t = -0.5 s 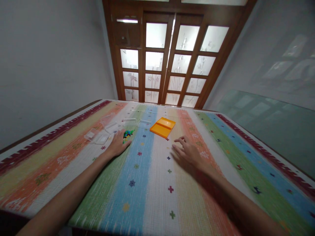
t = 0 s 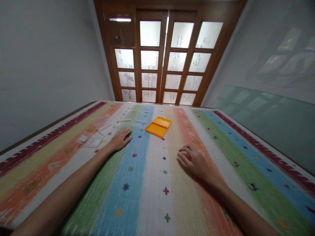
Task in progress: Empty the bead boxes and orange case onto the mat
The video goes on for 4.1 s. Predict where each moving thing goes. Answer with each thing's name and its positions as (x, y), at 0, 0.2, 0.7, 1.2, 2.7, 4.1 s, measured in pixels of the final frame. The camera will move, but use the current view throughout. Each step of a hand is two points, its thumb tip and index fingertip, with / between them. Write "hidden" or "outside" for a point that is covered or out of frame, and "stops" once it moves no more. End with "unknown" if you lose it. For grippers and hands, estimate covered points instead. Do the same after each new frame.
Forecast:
left hand: (132, 138)/(132, 132) (131, 135)/(132, 135) (127, 135)/(128, 135) (130, 140)/(126, 132) (128, 135)/(130, 131) (115, 127)/(126, 132)
right hand: (180, 154)/(178, 155) (180, 156)/(178, 158) (179, 157)/(177, 161) (178, 156)/(177, 160) (179, 157)/(179, 162) (178, 157)/(179, 163)

